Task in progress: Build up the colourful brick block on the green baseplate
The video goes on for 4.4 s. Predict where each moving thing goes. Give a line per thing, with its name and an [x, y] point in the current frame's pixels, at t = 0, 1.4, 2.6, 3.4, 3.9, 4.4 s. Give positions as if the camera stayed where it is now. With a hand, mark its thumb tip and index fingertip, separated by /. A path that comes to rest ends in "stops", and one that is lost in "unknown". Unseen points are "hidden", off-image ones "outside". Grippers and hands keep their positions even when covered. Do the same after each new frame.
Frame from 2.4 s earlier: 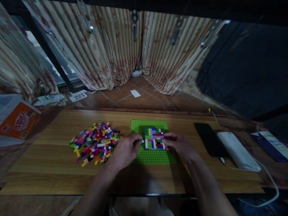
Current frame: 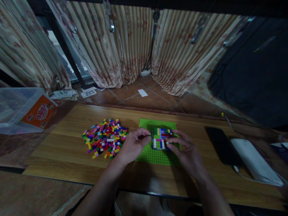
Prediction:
left hand: [152, 138]/[151, 139] [156, 143]/[156, 143] [159, 143]/[156, 142] [145, 131]/[144, 136] [149, 136]/[148, 139] [153, 140]/[152, 138]
right hand: [169, 144]/[168, 142] [165, 143]/[166, 140] [159, 147]/[158, 144] [171, 145]/[171, 142] [167, 145]/[168, 142] [166, 144]/[168, 141]

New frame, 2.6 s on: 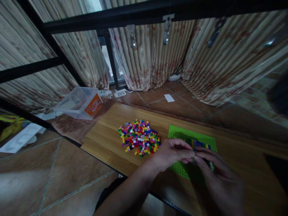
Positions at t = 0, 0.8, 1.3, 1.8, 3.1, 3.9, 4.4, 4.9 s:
left hand: [201, 155]/[193, 153] [181, 139]/[177, 143] [184, 144]/[181, 147] [188, 150]/[186, 147] [189, 154]/[187, 148] [142, 137]/[144, 138] [138, 139]/[141, 139] [139, 138]/[140, 139]
right hand: [195, 159]/[193, 155] [210, 161]/[210, 158] [204, 160]/[204, 157] [203, 158]/[205, 156] [209, 152]/[209, 149] [208, 149]/[205, 147] [207, 149]/[205, 146] [211, 148]/[207, 147]

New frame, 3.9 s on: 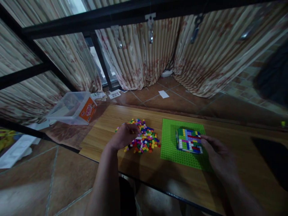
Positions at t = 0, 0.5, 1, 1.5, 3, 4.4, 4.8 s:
small green brick: hidden hidden hidden hidden [179, 141] [198, 144] [196, 144]
left hand: [139, 136]/[141, 136] [136, 138]/[139, 137] [137, 137]/[137, 138] [138, 136]/[138, 138] [179, 141]/[175, 151] [180, 141]/[177, 150] [181, 142]/[178, 151]
right hand: [202, 140]/[200, 137] [201, 140]/[199, 137] [205, 138]/[201, 137] [168, 149]/[164, 146] [180, 142]/[176, 141] [197, 145]/[199, 145] [197, 145]/[202, 145]

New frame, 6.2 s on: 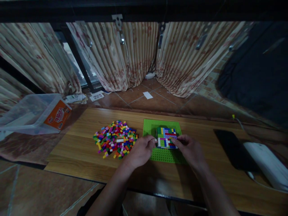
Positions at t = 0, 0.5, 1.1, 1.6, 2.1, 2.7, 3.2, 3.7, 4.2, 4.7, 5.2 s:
small white brick: [156, 142] [158, 142] [178, 137] [176, 143] [175, 143] hidden hidden hidden hidden hidden hidden
small orange brick: hidden hidden hidden hidden hidden [154, 139] [161, 141] [165, 145] [187, 137] [177, 140] [176, 141]
dark green brick: hidden hidden hidden hidden hidden [146, 140] [158, 143] hidden hidden hidden hidden
left hand: [155, 140]/[156, 148] [160, 142]/[159, 152] [149, 137]/[151, 142] [129, 133]/[127, 131] [129, 133]/[130, 134] [151, 141]/[152, 141] [159, 146]/[161, 144] [163, 146]/[164, 149] [158, 141]/[158, 144] stops
right hand: [172, 139]/[175, 141] [163, 145]/[159, 141] [180, 139]/[178, 139] [178, 143]/[175, 144] [176, 142]/[177, 144] [177, 139]/[178, 141] [163, 146]/[160, 143] [166, 146]/[164, 145] [187, 137]/[185, 135] [177, 141]/[176, 141] [175, 141]/[176, 140]

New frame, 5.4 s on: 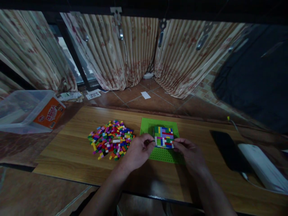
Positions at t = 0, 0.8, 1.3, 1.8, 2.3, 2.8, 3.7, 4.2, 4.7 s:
dark green brick: hidden hidden [159, 144] [162, 143] [164, 142] [167, 141] stops
left hand: [156, 143]/[155, 146] [155, 143]/[156, 143] [160, 144]/[159, 148] [163, 146]/[162, 152] [163, 144]/[161, 152] [155, 142]/[155, 141] [156, 144]/[157, 144] stops
right hand: [173, 142]/[174, 142] [180, 138]/[179, 140] [161, 149]/[157, 142] [162, 149]/[159, 146] [164, 150]/[161, 147] [168, 145]/[168, 143] [170, 143]/[169, 142] stops

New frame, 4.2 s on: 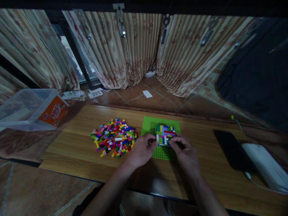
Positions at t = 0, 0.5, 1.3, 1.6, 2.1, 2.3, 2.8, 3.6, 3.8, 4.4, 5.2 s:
blue brick: hidden hidden hidden hidden hidden hidden hidden [166, 143] [180, 140] [173, 142] [174, 141]
left hand: [158, 143]/[159, 143] [158, 143]/[159, 143] [154, 140]/[155, 140] [125, 130]/[131, 126] [125, 133]/[127, 130] [124, 133]/[127, 131] [127, 131]/[130, 130] [166, 145]/[167, 138] [155, 137]/[156, 132] [157, 139]/[157, 132] [168, 151]/[173, 141]
right hand: [171, 141]/[171, 141] [170, 141]/[171, 141] [170, 141]/[171, 142] [173, 139]/[172, 139] [173, 140]/[172, 140] [173, 140]/[172, 140] [174, 139]/[174, 139] [169, 147]/[166, 143] [182, 144]/[182, 141] [173, 143]/[174, 142] [176, 140]/[175, 140]

